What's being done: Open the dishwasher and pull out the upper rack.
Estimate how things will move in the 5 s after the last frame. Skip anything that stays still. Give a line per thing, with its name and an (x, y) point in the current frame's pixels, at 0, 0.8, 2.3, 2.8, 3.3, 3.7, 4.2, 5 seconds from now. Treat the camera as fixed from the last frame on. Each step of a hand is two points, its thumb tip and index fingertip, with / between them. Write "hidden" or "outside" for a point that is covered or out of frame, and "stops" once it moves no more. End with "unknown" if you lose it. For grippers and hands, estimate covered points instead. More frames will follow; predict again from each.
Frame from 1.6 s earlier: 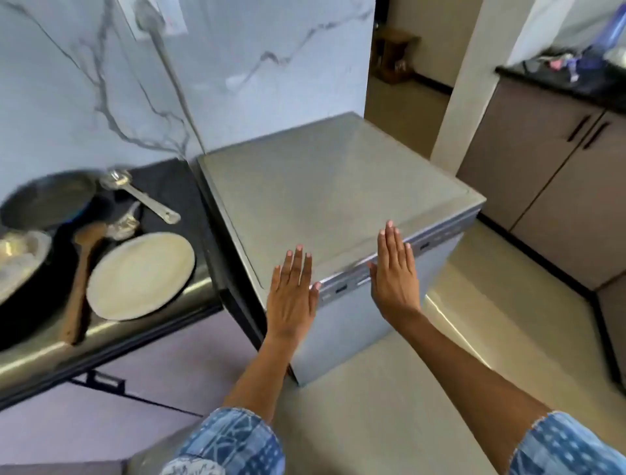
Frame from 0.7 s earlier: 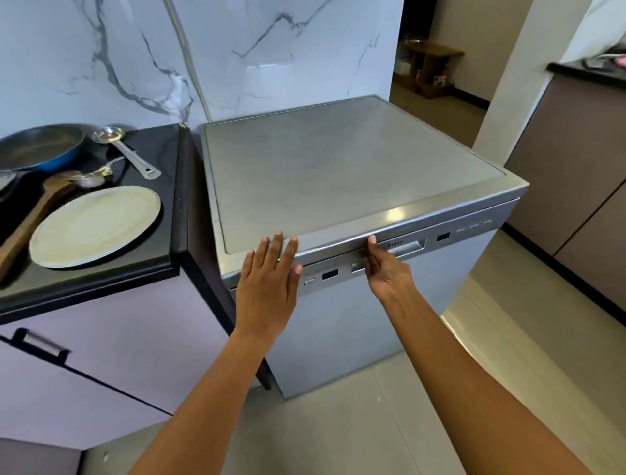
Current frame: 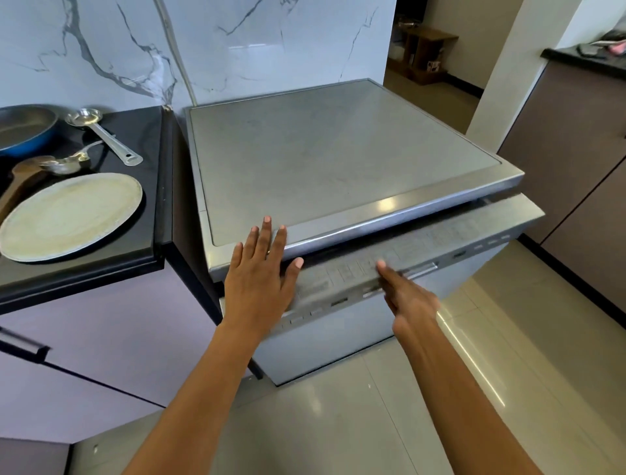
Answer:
silver dishwasher door: (377, 289) (439, 428) (409, 457) (373, 421) stops
upper wire dishwasher rack: hidden (348, 260) (348, 260) (348, 260) (343, 258) (349, 268) (376, 312) (401, 342)
left hand: (297, 257)/(281, 222) outside outside (331, 313)/(324, 282) (299, 307)/(308, 274) (313, 316)/(322, 302) (360, 474)/(377, 437) outside
right hand: (374, 262)/(384, 275) outside outside (366, 315)/(362, 294) (341, 289)/(327, 268) (351, 306)/(344, 301) (398, 416)/(393, 411) outside/(418, 456)

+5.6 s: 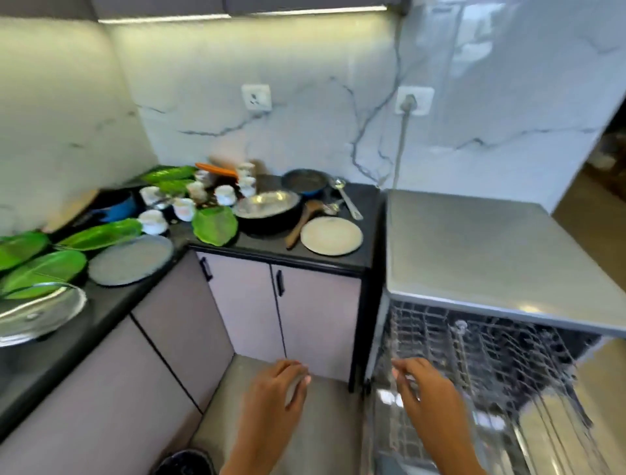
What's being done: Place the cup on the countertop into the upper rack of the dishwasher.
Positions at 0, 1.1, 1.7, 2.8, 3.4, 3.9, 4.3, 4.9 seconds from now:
white cup with black and yellow pattern: (153, 222) (153, 222) (156, 205) (436, 410) (422, 349) (405, 326) stops
left hand: (308, 380)/(312, 377) (161, 218)/(144, 204) (162, 212)/(150, 195) (388, 382)/(395, 377) (402, 357)/(407, 342) (399, 354)/(407, 338) (398, 355)/(407, 340) (361, 323)/(367, 328)
right hand: (394, 373)/(390, 370) (193, 207)/(191, 207) (197, 210)/(196, 210) (434, 409)/(450, 415) (415, 356)/(427, 340) (409, 331)/(409, 316) (415, 339)/(403, 317) (392, 336)/(392, 336)

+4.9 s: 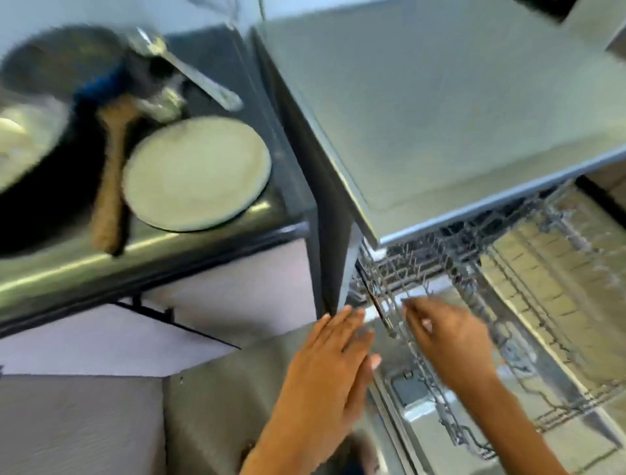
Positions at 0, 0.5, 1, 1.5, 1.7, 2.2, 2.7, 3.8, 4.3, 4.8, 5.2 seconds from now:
white cup with pink pattern: outside outside outside outside outside outside (484, 340) (397, 279) (391, 275) stops
left hand: (377, 352)/(376, 335) outside outside outside outside outside (508, 368)/(494, 291) (412, 317)/(410, 287) (412, 315)/(409, 285) (413, 315)/(409, 285) (349, 351)/(348, 315)
right hand: (408, 308)/(409, 309) outside outside outside outside outside/(22, 181) (490, 379)/(510, 319) (393, 289)/(393, 258) (397, 286)/(393, 257) (408, 296)/(405, 270) (406, 334)/(409, 322)

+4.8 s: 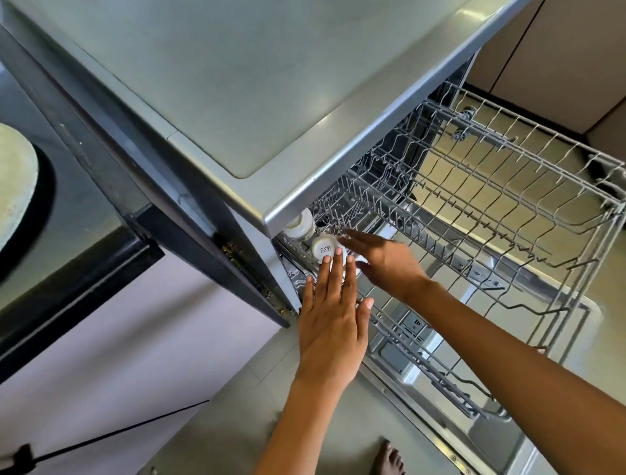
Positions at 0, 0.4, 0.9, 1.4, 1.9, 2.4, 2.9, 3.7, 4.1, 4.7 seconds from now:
cream cup with orange pattern: hidden hidden hidden hidden hidden hidden hidden (533, 333) (464, 273) (382, 283)
left hand: (366, 293)/(349, 257) outside/(214, 406) unknown
right hand: (355, 267)/(340, 239) (349, 365)/(346, 344) unknown

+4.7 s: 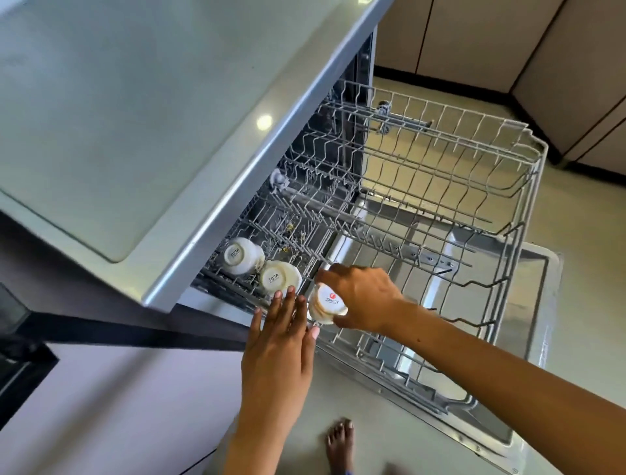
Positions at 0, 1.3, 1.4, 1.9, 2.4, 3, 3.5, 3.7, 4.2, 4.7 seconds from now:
white cup with colorful floral pattern: hidden hidden hidden hidden hidden hidden hidden hidden (425, 331) (390, 327)

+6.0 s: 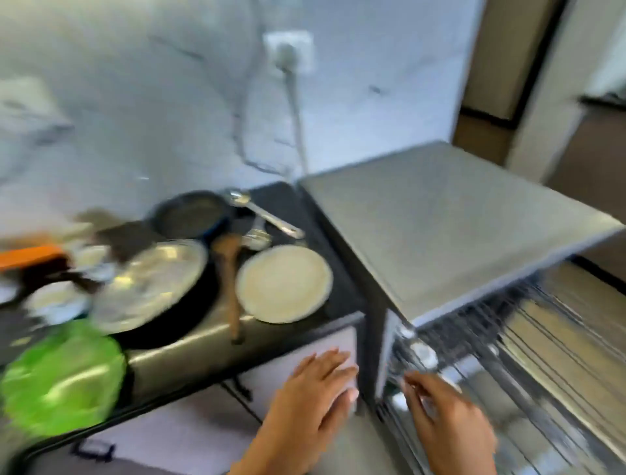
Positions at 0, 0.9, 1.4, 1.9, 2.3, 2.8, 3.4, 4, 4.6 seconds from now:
white cup with black branch pattern: (56, 302) (56, 302) (44, 273) (304, 304) (515, 405) (550, 459) (515, 465) (503, 472) (504, 473)
left hand: (353, 387)/(361, 371) (65, 294)/(37, 271) (63, 273)/(37, 249) (315, 319)/(313, 271) (542, 430)/(542, 383) (535, 415)/(541, 389) (501, 438)/(492, 429) (495, 438)/(476, 434) (490, 437)/(477, 435)
right hand: (402, 381)/(404, 379) (73, 288)/(67, 286) (122, 279)/(119, 274) (381, 330)/(378, 330) outside/(581, 455) (531, 470)/(576, 456) outside/(519, 435) outside/(503, 443) outside/(508, 444)

